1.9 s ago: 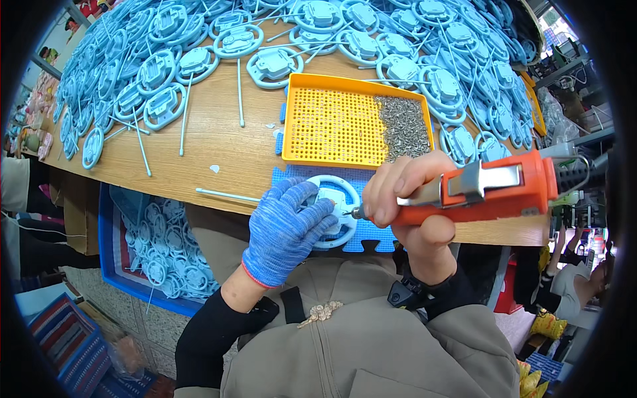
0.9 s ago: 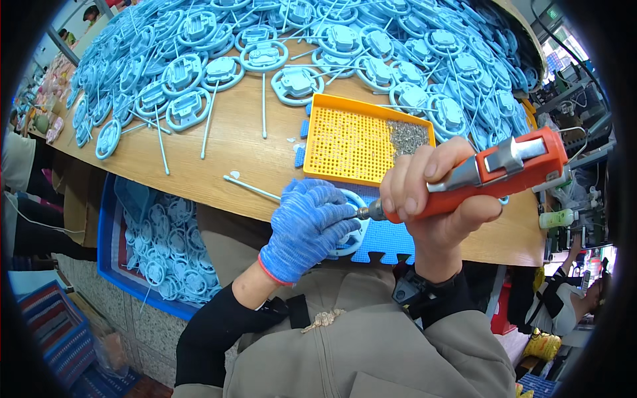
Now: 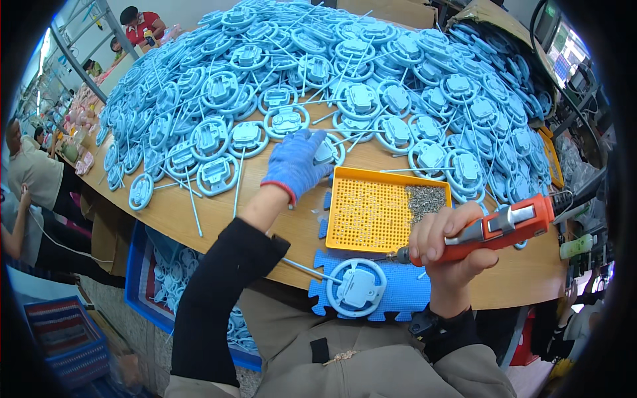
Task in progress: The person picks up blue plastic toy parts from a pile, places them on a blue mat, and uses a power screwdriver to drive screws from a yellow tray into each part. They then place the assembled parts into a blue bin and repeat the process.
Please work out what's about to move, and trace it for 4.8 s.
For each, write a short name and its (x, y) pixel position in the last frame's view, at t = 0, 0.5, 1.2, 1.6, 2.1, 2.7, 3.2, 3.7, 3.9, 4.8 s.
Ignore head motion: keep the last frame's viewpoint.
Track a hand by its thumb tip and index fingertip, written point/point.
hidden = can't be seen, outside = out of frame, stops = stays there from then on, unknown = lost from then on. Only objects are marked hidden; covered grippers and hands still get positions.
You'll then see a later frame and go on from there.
orange power screwdriver: (488, 231) (507, 251) (462, 288) (438, 285) (427, 293) (429, 293) (426, 295) (430, 294) (443, 285) (466, 284)
blue toy steering wheel: (321, 151) (305, 168) (357, 296) (354, 294) (349, 296) stops
left hand: (330, 162)/(323, 134) (308, 173)/(291, 129) (367, 303)/(365, 255) (367, 304)/(367, 254) (369, 303)/(373, 267) unknown
right hand: (503, 263)/(451, 228) (541, 275)/(496, 242) (490, 318)/(428, 272) (445, 321)/(394, 268) (429, 330)/(383, 273) (418, 328)/(389, 262) (417, 331)/(382, 272) (441, 330)/(392, 269) (481, 309)/(413, 262) (516, 312)/(446, 270)

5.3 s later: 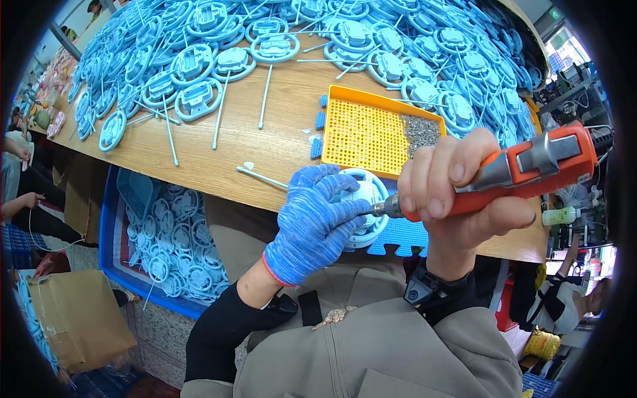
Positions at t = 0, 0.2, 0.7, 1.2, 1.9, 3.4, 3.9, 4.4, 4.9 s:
orange power screwdriver: (503, 176) (498, 175) (485, 161) (447, 154) (440, 164) (493, 158) (501, 129) (489, 116) (489, 114)
blue toy steering wheel with rod: (352, 219) (351, 219) (357, 219) (347, 214) (344, 219) (220, 227) hidden hidden hidden
blue toy steering wheel: (355, 202) (354, 202) (359, 205) (349, 200) (341, 212) (211, 221) hidden hidden hidden
left hand: (359, 222)/(365, 205) (357, 221)/(363, 199) (365, 228)/(353, 166) (359, 218)/(352, 168) (350, 227)/(344, 178) (249, 229)/(254, 212) (308, 173)/(309, 144) (282, 68)/(278, 43) (253, 57)/(258, 58)
right hand: (541, 237)/(464, 175) (539, 231)/(458, 168) (508, 204)/(426, 151) (430, 200)/(389, 149) (473, 153)/(439, 138) (501, 163)/(469, 143) (514, 141)/(473, 121) (499, 126)/(462, 109) (495, 121)/(462, 107)

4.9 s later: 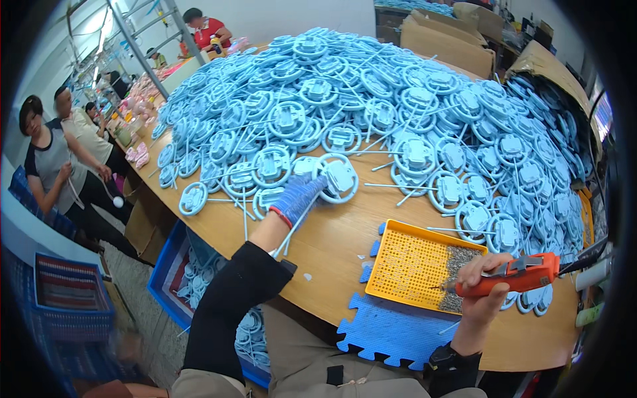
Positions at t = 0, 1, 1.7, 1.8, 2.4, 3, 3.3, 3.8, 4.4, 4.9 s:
orange power screwdriver: (508, 277) (495, 285) (487, 283) (485, 284) (481, 330) (448, 331) (448, 322) (476, 295) (490, 293) (491, 297)
blue toy steering wheel with rod: (336, 178) (374, 327) (383, 325) (384, 326) (381, 328) (382, 332) (352, 330) hidden hidden hidden
blue toy steering wheel with rod: (305, 169) (305, 169) (305, 169) (305, 169) (305, 169) (305, 169) (305, 169) (305, 169) (315, 172) (332, 222)
left hand: (325, 177)/(330, 176) (327, 336)/(327, 308) (379, 341)/(388, 307) (381, 341)/(389, 305) (386, 340)/(390, 304) (393, 336)/(398, 308) (359, 339)/(361, 310) (268, 288)/(251, 259) (324, 179)/(325, 172) (321, 227)/(326, 206)
right hand: (506, 290)/(489, 264) (495, 296)/(473, 268) (475, 293)/(460, 273) (472, 293)/(458, 275) (488, 356)/(459, 312) (442, 348)/(435, 315) (463, 336)/(446, 304) (481, 310)/(462, 280) (489, 303)/(475, 281) (489, 304)/(474, 281)

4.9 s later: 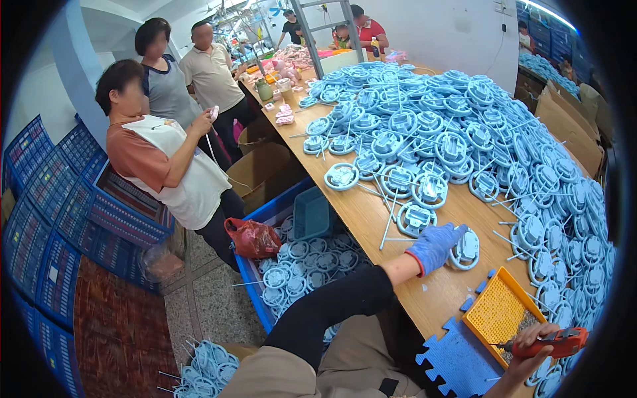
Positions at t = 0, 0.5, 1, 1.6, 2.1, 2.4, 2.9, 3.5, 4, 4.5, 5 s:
orange power screwdriver: (549, 344) (555, 328) (549, 335) (538, 341) (536, 341) (536, 342) (537, 341) (538, 351) (532, 344) (524, 348) (526, 355)
blue toy steering wheel with rod: (462, 248) (440, 331) (457, 340) (447, 345) (449, 344) (449, 344) (449, 343) (452, 347) (454, 343) (451, 349) (436, 345)
left hand: (449, 248)/(460, 233) (409, 329)/(429, 324) (438, 348)/(456, 332) (450, 358)/(468, 324) (450, 359)/(465, 330) (450, 359)/(466, 329) (451, 355)/(466, 327) (458, 358)/(467, 335) (453, 358)/(468, 330) (455, 357)/(468, 332) (439, 354)/(451, 328)
right hand: (548, 347)/(542, 331) (552, 332)/(544, 316) (545, 337)/(538, 323) (552, 341)/(549, 328) (534, 348)/(529, 329) (535, 347)/(529, 330) (533, 349)/(528, 330) (532, 361)/(529, 336) (519, 359)/(518, 331) (510, 353)/(509, 335) (523, 363)/(517, 341)

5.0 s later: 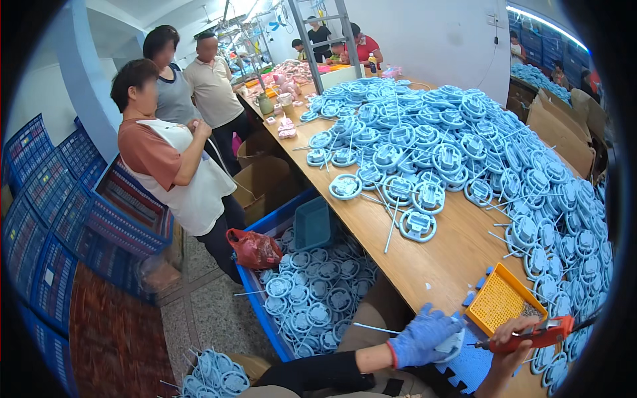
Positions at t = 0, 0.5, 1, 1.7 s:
orange power screwdriver: (530, 335) (545, 327) stops
left hand: (447, 349)/(456, 324) (371, 330)/(366, 298) (381, 326)/(371, 303) (377, 323)/(367, 303)
right hand: (529, 342)/(520, 326) (545, 332)/(537, 319) (553, 328)/(545, 310) (551, 346)/(543, 319)

